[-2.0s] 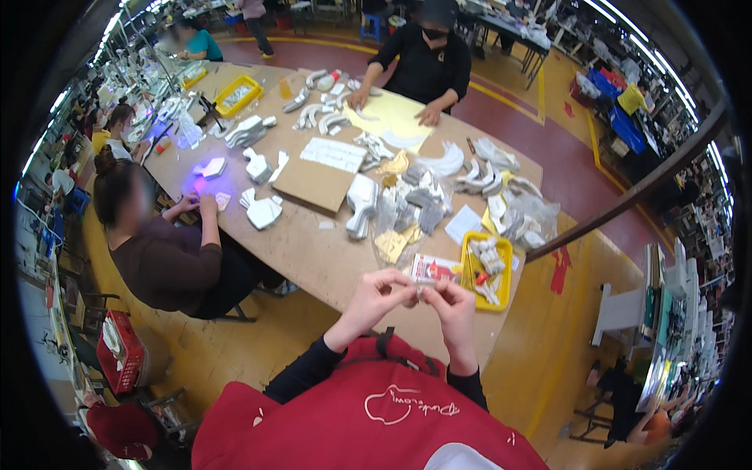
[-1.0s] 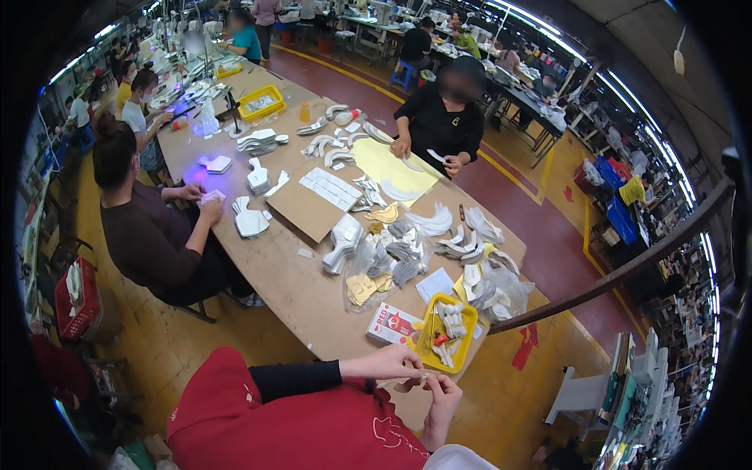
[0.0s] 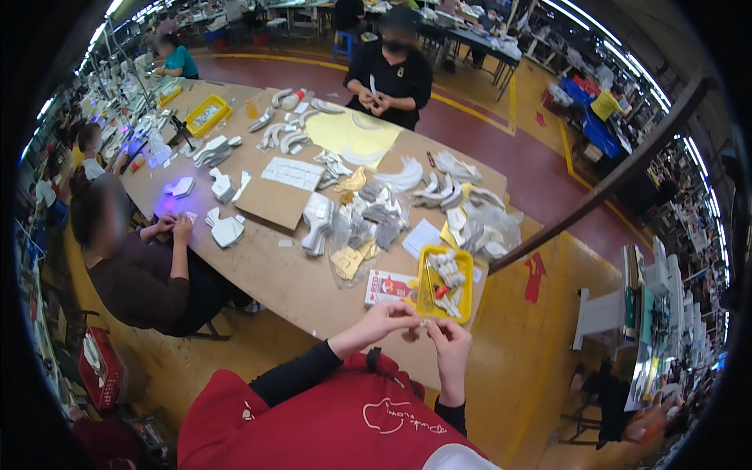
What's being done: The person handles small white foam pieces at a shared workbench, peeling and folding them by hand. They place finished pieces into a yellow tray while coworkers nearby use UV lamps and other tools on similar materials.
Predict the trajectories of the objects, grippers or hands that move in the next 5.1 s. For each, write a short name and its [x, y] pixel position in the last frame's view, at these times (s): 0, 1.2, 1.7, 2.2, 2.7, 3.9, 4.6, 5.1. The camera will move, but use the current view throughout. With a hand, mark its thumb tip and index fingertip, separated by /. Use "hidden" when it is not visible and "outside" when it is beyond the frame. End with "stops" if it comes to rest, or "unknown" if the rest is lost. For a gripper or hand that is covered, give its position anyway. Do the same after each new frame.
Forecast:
beige shoe trim piece with white eyelet patch: [423, 323] [418, 317] [420, 318] [422, 319] [418, 321] [416, 334] [417, 346] [417, 349]
left hand: [416, 321]/[418, 324] [410, 321]/[412, 323] [413, 320]/[412, 314] [414, 323]/[415, 324] [412, 326]/[410, 330] [407, 335]/[403, 339] [411, 347]/[403, 349] [412, 352]/[402, 354]
right hand: [429, 324]/[430, 330] [420, 322]/[419, 326] [415, 327]/[413, 326] [425, 322]/[423, 322] [425, 323]/[419, 325] [424, 337]/[420, 346] [421, 350]/[414, 358] [422, 352]/[417, 360]

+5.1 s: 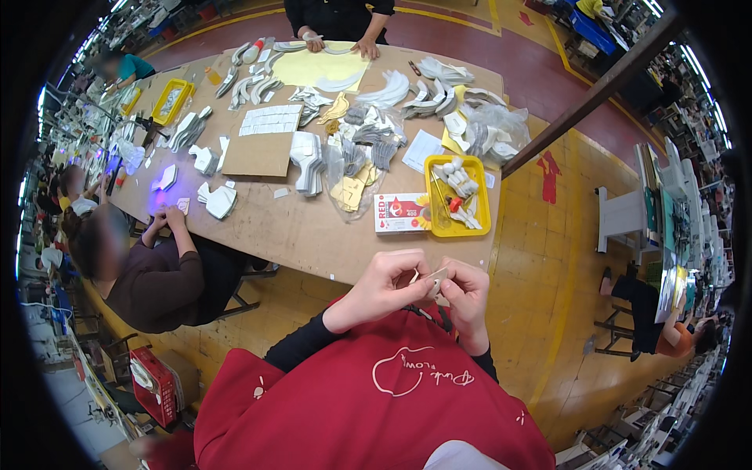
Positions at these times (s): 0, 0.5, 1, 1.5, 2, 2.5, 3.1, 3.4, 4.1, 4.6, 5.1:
beige shoe trim piece with white eyelet patch: [436, 280] [435, 275] [434, 277] [429, 275] [429, 274] [436, 266] [436, 277] [445, 277] [466, 221] [437, 193] [442, 215]
left hand: [430, 284]/[419, 288] [428, 279]/[417, 283] [428, 281]/[416, 290] [427, 263]/[418, 279] [421, 259]/[420, 277] [425, 269]/[426, 276] [427, 276]/[420, 287] [434, 281]/[430, 289] [392, 235]/[408, 236] [350, 234]/[377, 223] [356, 235]/[387, 222]
right hand: [441, 282]/[439, 291] [436, 276]/[441, 287] [439, 279]/[438, 290] [430, 279]/[432, 291] [437, 279]/[437, 293] [440, 275]/[441, 283] [434, 284]/[429, 287] [442, 283]/[435, 284] [460, 230]/[455, 224] [451, 197]/[449, 192] [449, 230]/[450, 222]

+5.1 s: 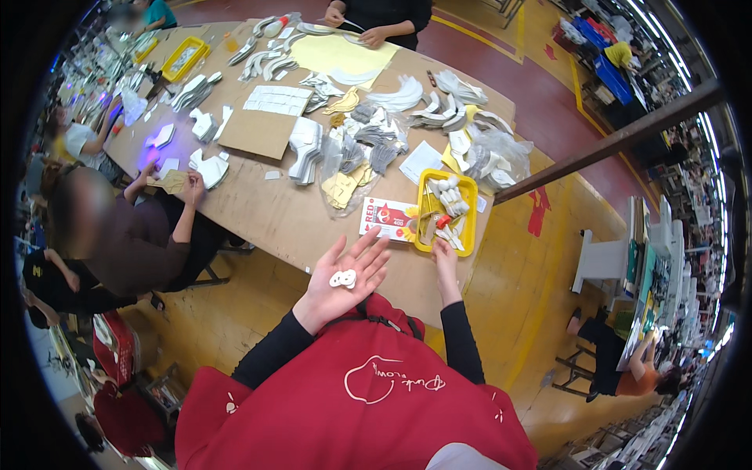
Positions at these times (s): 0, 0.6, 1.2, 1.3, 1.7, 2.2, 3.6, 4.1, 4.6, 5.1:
bunch of small white foam eyelet pieces: [343, 278] [364, 278] [372, 293] [371, 294] [355, 294] [329, 295] [353, 266] hidden hidden hidden
left hand: [342, 236]/[375, 230] [347, 237]/[387, 231] [366, 245]/[411, 257] [369, 245]/[413, 258] [354, 264]/[380, 252] [306, 256]/[342, 246] [346, 241]/[359, 240] [374, 242]/[384, 243] [361, 252]/[372, 246] [360, 265]/[369, 251]
right hand: [431, 245]/[434, 237] [371, 288]/[372, 267] [371, 292]/[382, 270] [377, 296]/[389, 272] [482, 208]/[501, 196] [452, 203]/[466, 190] [354, 270]/[344, 252] [376, 264]/[375, 255] [365, 266]/[360, 249] [364, 277]/[358, 257]

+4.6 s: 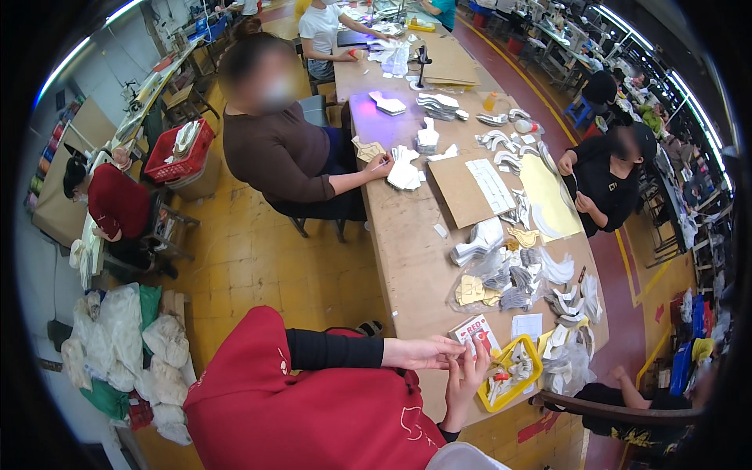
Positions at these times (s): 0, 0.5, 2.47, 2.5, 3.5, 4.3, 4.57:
left hand: [461, 349]/[468, 351] [452, 356]/[461, 352] [292, 301]/[313, 301] [275, 295]/[296, 294] [161, 168]/[165, 165] [218, 80]/[223, 80] [234, 56]/[238, 59]
right hand: [453, 359]/[463, 347] [445, 364]/[457, 351] [300, 317]/[301, 299] [283, 310]/[284, 292] [162, 159]/[159, 155] [216, 75]/[218, 70] [232, 56]/[234, 52]

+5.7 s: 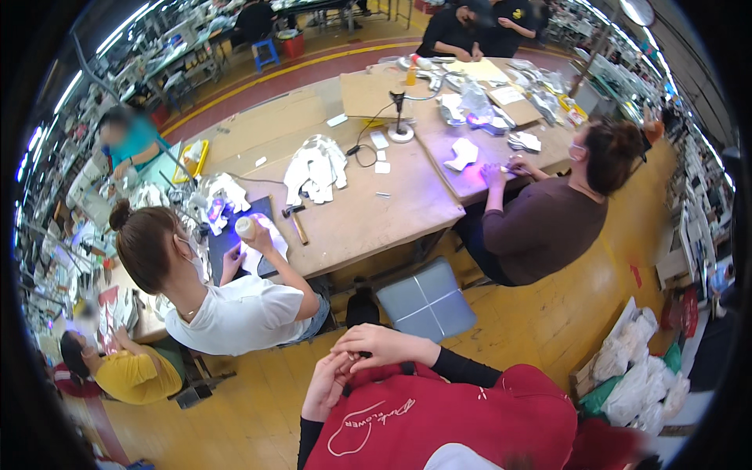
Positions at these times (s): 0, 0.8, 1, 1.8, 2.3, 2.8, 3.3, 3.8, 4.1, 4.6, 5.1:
bunch of small white foam eyelet pieces: hidden hidden [380, 217] [369, 220] [363, 220] [367, 217] [367, 218] hidden hidden hidden hidden
small rolled white paper strip: [383, 195] [383, 195] [383, 195] [385, 197] [389, 189] [394, 180] stops
left hand: [342, 353]/[350, 351] [370, 226]/[372, 226] [375, 218]/[378, 218] [371, 218]/[370, 215] [365, 217]/[368, 213] [369, 216]/[366, 208] [372, 215]/[373, 210] [381, 215]/[384, 213] stops
right hand: [353, 367]/[336, 351] [415, 236]/[410, 220] [414, 233]/[410, 217] [384, 199]/[381, 192] [390, 193]/[387, 182] [383, 208]/[376, 197] [381, 222]/[370, 210] [382, 221]/[375, 213] stops

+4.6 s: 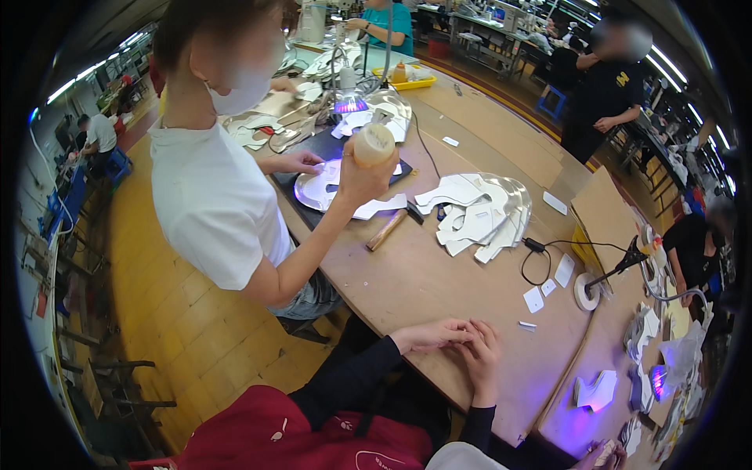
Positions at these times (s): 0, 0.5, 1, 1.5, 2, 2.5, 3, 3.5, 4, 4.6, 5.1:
small rolled white paper strip: [528, 325] [528, 325] [528, 325] [528, 325] [528, 325] [528, 325] [528, 325] [516, 329] [523, 300] [517, 300] [537, 288]
white rectangular paper tag: [533, 300] [533, 300] [533, 300] [533, 300] [533, 300] [533, 300] [533, 300] [533, 300] [533, 300] [532, 302] [552, 291]
left hand: [472, 335]/[477, 338] [470, 338]/[477, 340] [457, 339]/[464, 336] [457, 336]/[465, 334] [458, 333]/[468, 330] [460, 334]/[467, 334] [459, 332]/[459, 339] [463, 341]/[469, 336] [464, 335]/[466, 338] stops
right hand: [462, 342]/[469, 327] [463, 342]/[469, 330] [459, 343]/[463, 329] [457, 342]/[465, 328] [461, 341]/[469, 328] [460, 341]/[470, 327] [473, 336]/[486, 318] [518, 336]/[523, 332] [529, 304]/[537, 299] [514, 307]/[529, 297] [541, 297]/[555, 286]

